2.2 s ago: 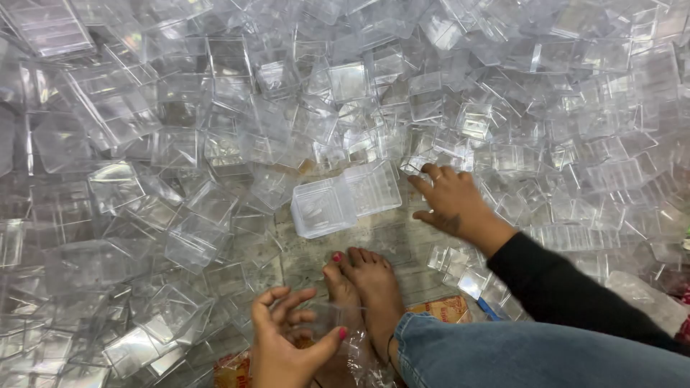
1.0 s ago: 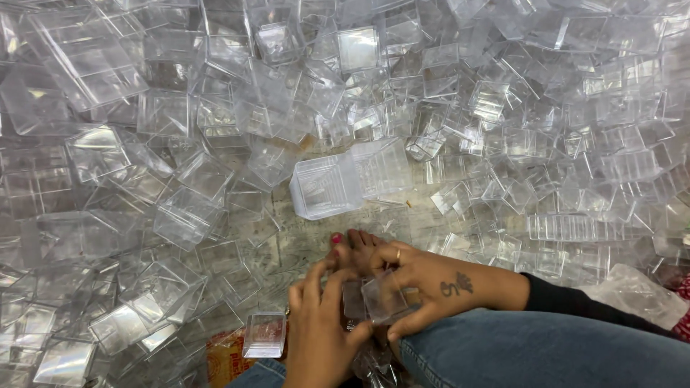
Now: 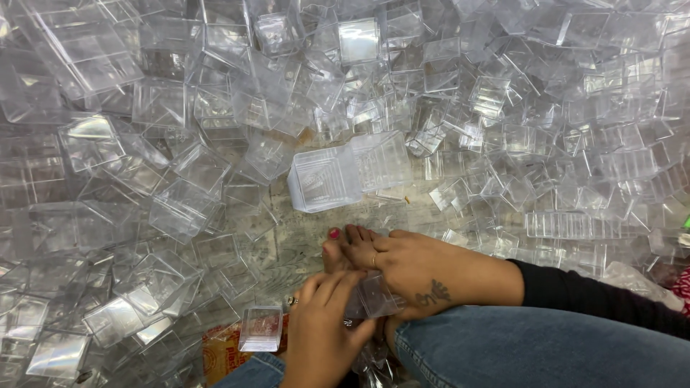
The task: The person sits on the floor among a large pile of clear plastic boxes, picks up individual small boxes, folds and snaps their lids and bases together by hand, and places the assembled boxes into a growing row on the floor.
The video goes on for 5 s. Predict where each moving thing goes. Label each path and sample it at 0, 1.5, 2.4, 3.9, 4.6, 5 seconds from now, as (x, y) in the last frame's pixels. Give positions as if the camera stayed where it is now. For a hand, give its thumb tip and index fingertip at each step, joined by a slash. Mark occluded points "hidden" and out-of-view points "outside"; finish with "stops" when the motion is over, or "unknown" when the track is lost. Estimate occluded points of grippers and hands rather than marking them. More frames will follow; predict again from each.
small clear plastic box: hidden hidden hidden (411, 269) (398, 278) (396, 277)
left hand: (370, 322)/(358, 275) (370, 320)/(350, 269) (368, 321)/(350, 268) (374, 317)/(350, 264) (373, 315)/(348, 265) (371, 315)/(343, 265)
right hand: (398, 324)/(391, 287) (385, 190)/(398, 145) (389, 175)/(387, 143) (402, 257)/(387, 251) (417, 200)/(413, 144) (398, 181)/(418, 103)

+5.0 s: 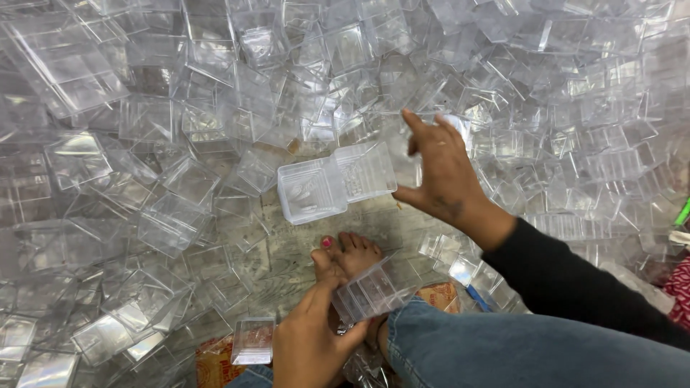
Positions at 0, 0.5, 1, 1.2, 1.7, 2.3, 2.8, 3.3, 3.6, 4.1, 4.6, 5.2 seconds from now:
small clear plastic box: (351, 302) (351, 304) outside (122, 363) (169, 303) (225, 372) outside (306, 387) (303, 374) (320, 370) (327, 370) (338, 368)
small clear plastic box: (370, 292) (366, 288) outside (127, 351) (155, 293) (207, 341) (239, 365) (316, 355) (311, 350) (326, 344) (332, 344) (342, 343)
small clear plastic box: (390, 283) (383, 271) (211, 385) (131, 337) (139, 281) (180, 303) (222, 317) (327, 325) (321, 323) (333, 307) (346, 320) (347, 314)
small clear plastic box: (408, 162) (404, 243) (336, 295) (281, 320) (273, 335) (297, 327) (349, 271) (339, 285) (362, 260) hidden hidden hidden
small clear plastic box: hidden hidden hidden hidden hidden hidden hidden hidden hidden hidden (376, 289) (358, 283)
left hand: (366, 323)/(337, 273) (371, 319)/(329, 271) outside/(227, 324) (190, 340)/(99, 320) (218, 296)/(132, 260) (145, 332)/(164, 244) (145, 298)/(222, 249) (310, 305)/(320, 287) (303, 309)/(317, 289) (319, 297)/(324, 278) (366, 322)/(329, 266) (354, 303)/(325, 251)
right hand: (390, 187)/(406, 111) (433, 259)/(402, 218) (373, 298)/(326, 280) (323, 317)/(273, 318) (311, 327)/(270, 342) (317, 334)/(284, 330) (374, 298)/(346, 271) (366, 299)/(325, 249) (386, 265)/(353, 240) (366, 173)/(378, 142) (386, 296)/(349, 256) (364, 293)/(346, 233)

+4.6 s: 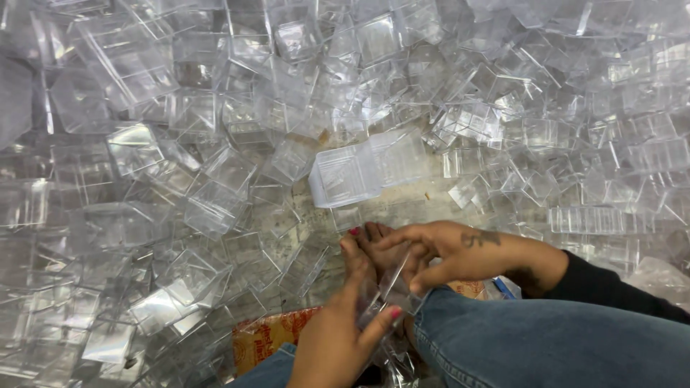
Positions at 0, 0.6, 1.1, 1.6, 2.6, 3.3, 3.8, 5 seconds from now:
small clear plastic box: (354, 354) (365, 352) (376, 316) (396, 167) hidden hidden hidden hidden
small clear plastic box: (359, 330) (369, 328) (386, 303) (407, 165) hidden hidden hidden hidden
small clear plastic box: (372, 307) (373, 301) (397, 289) (419, 163) hidden hidden hidden hidden
small clear plastic box: (402, 278) (384, 271) (411, 272) (434, 161) hidden hidden hidden hidden
small clear plastic box: hidden hidden hidden hidden (301, 247) (273, 255) (342, 286) (359, 283)
left hand: (392, 309)/(355, 255) (381, 290)/(352, 240) (407, 330)/(360, 262) (329, 297)/(296, 248) (339, 303)/(319, 242) (288, 281)/(269, 233) (366, 312)/(343, 237) (384, 292)/(329, 237)
right hand: (413, 285)/(376, 245) (392, 280)/(372, 223) (408, 315)/(374, 255) (407, 187)/(415, 155) (359, 223)/(351, 217) (356, 253)/(347, 223) (361, 244)/(334, 244) (391, 307)/(390, 295)

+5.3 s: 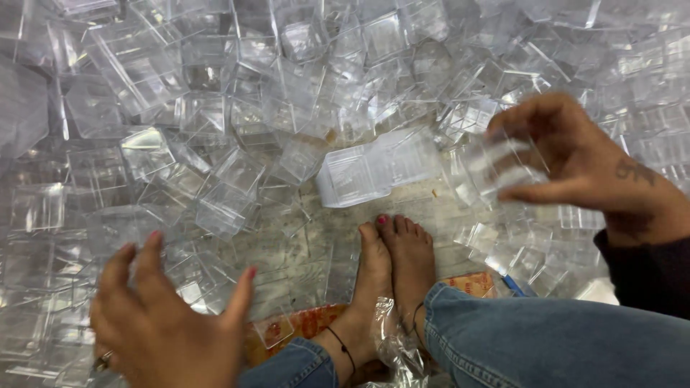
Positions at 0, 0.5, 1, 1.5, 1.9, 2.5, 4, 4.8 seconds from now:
small clear plastic box: (496, 170) (425, 148) hidden hidden hidden hidden hidden hidden
small clear plastic box: hidden hidden hidden (380, 282) (311, 322) (372, 320) (375, 338) (375, 337)
small clear plastic box: hidden hidden hidden hidden (427, 206) (375, 255) hidden hidden
left hand: (246, 275)/(162, 237) (269, 303)/(244, 264) (252, 294)/(225, 265) (390, 289)/(380, 263) (318, 323)/(307, 276) (388, 308)/(358, 273) (381, 331)/(340, 314) (380, 335)/(350, 291)
right hand: (500, 198)/(492, 133) (437, 179)/(416, 123) (491, 182)/(491, 147) (470, 189)/(468, 176) (438, 194)/(438, 183) (392, 241)/(389, 228) (385, 231)/(364, 208) (371, 252)/(368, 241)

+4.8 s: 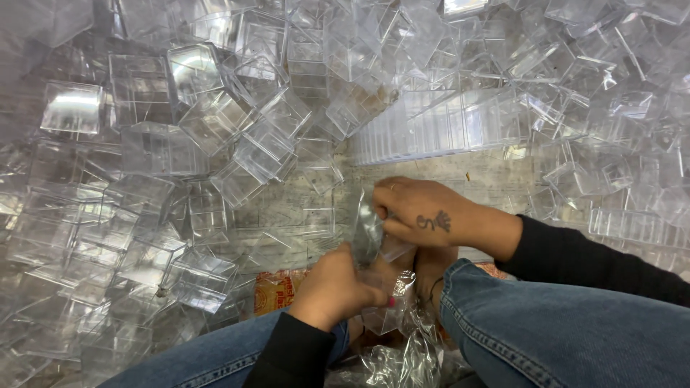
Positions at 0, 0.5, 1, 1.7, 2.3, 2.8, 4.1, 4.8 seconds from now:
small clear plastic box: (383, 307) (379, 303) (382, 309) (377, 314) (406, 305) (401, 286) (393, 299) (401, 287)
small clear plastic box: hidden hidden hidden hidden hidden (433, 266) (425, 300) (433, 289)
short stack of clear plastic lids: (368, 230) (357, 237) (365, 245) (383, 233) stops
left hand: (390, 305)/(362, 259) (375, 292)/(339, 258) (371, 308)/(349, 289) (359, 351)/(347, 302) (420, 322)/(412, 267) (417, 298)/(409, 243) (451, 343)/(427, 265) (451, 344)/(424, 254)
right hand: (392, 225)/(389, 214) (403, 267)/(397, 256) (376, 238)/(384, 225) (422, 278)/(428, 269) (416, 314)/(375, 280) (433, 269)/(401, 230) (382, 213)/(393, 203) (378, 210)/(394, 186)

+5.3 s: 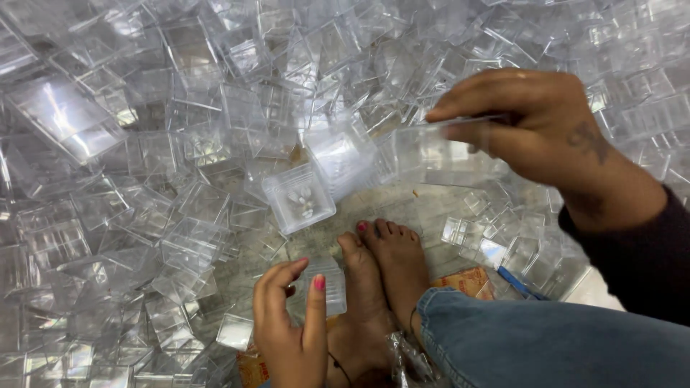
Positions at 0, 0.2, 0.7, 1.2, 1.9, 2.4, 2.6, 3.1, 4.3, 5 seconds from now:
small clear plastic box: (420, 153) (409, 153) (397, 159) (411, 148) (420, 149) hidden hidden hidden hidden hidden
small clear plastic box: (458, 149) (433, 145) (413, 152) (431, 139) (440, 141) hidden hidden hidden hidden hidden
tall stack of clear plastic boxes: (341, 157) (341, 157) (341, 157) (341, 157) (341, 157) (341, 157) (341, 157) (354, 170) (387, 162) (304, 191)
stack of small clear plastic boxes: (394, 160) (388, 161) (379, 168) (385, 163) (384, 165) (388, 156) (388, 156) hidden hidden hidden
left hand: (325, 283)/(303, 262) (343, 283)/(307, 256) (352, 289)/(313, 253) (355, 295)/(327, 257) (358, 294)/(332, 249) (358, 294)/(331, 249) (358, 295)/(331, 250) (362, 295)/(335, 250) (339, 299)/(330, 249) (299, 305)/(276, 265)
right hand: (442, 137)/(433, 125) (416, 140)/(403, 126) (403, 135)/(375, 129) (416, 128)/(400, 116) (424, 133)/(410, 121) (417, 113)/(366, 92) (338, 146)/(309, 98) (389, 189)/(363, 183) (388, 185)/(379, 178) (333, 204)/(327, 159)

